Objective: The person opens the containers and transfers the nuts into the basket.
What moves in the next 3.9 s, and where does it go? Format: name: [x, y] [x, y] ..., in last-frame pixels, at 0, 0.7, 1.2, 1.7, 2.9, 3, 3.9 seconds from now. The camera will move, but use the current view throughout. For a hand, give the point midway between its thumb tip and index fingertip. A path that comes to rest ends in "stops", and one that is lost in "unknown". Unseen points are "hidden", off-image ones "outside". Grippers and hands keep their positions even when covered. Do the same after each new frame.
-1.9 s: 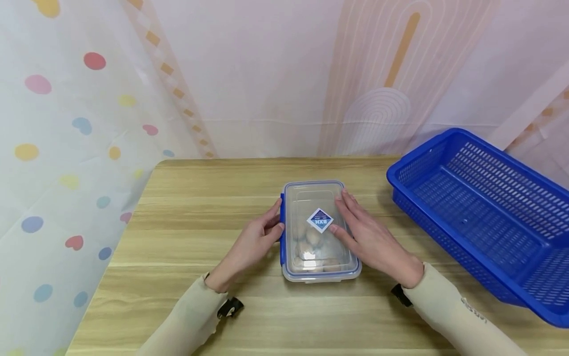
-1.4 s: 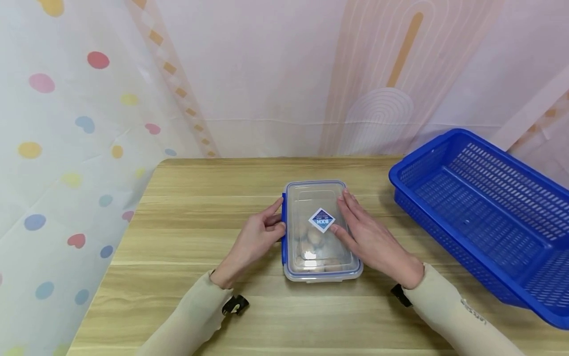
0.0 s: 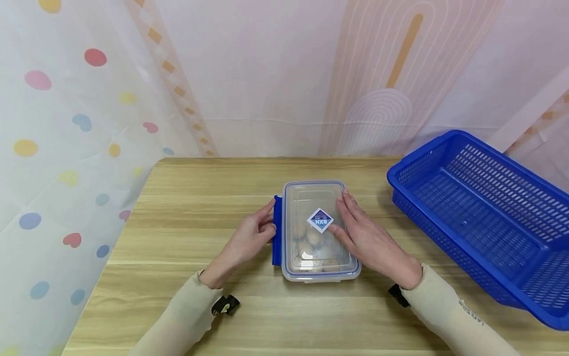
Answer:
left hand: [262, 212] [262, 215] [265, 216] [264, 211] [275, 221] stops

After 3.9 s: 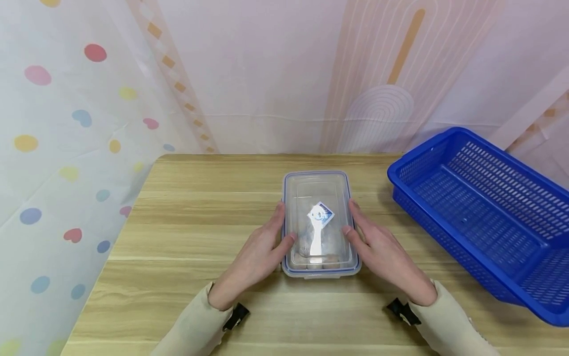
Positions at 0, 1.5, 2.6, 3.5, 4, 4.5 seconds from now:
clear plastic lid with blue seal: [320, 222] [331, 189] [327, 196] [299, 200] [270, 205] [241, 215]
left hand: [275, 216] [275, 198] [265, 199] [241, 203] [214, 207] [189, 211]
right hand: [334, 212] [354, 195] [360, 201] [330, 206] [301, 210] [269, 219]

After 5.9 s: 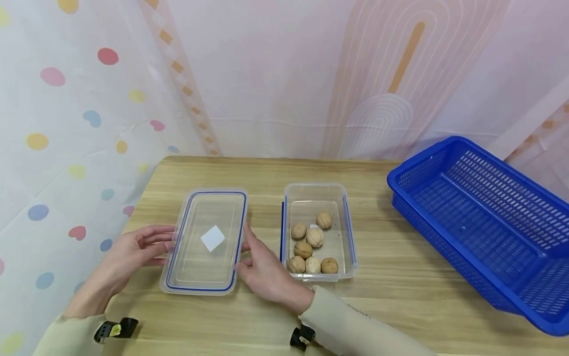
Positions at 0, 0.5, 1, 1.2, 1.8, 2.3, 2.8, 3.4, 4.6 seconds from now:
left hand: [164, 234] [166, 242] [163, 238] [161, 236] [168, 219] [193, 217] [233, 214] [267, 214] [280, 222]
right hand: [229, 241] [226, 246] [224, 252] [225, 251] [233, 246] [264, 237] [299, 223] [320, 210] [309, 211]

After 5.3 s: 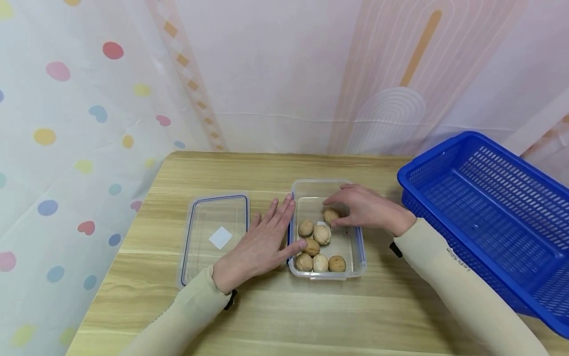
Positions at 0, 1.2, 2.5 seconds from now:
light brown walnut: [331, 217] [331, 215] [353, 199]
right hand: [315, 215] [315, 214] [338, 198]

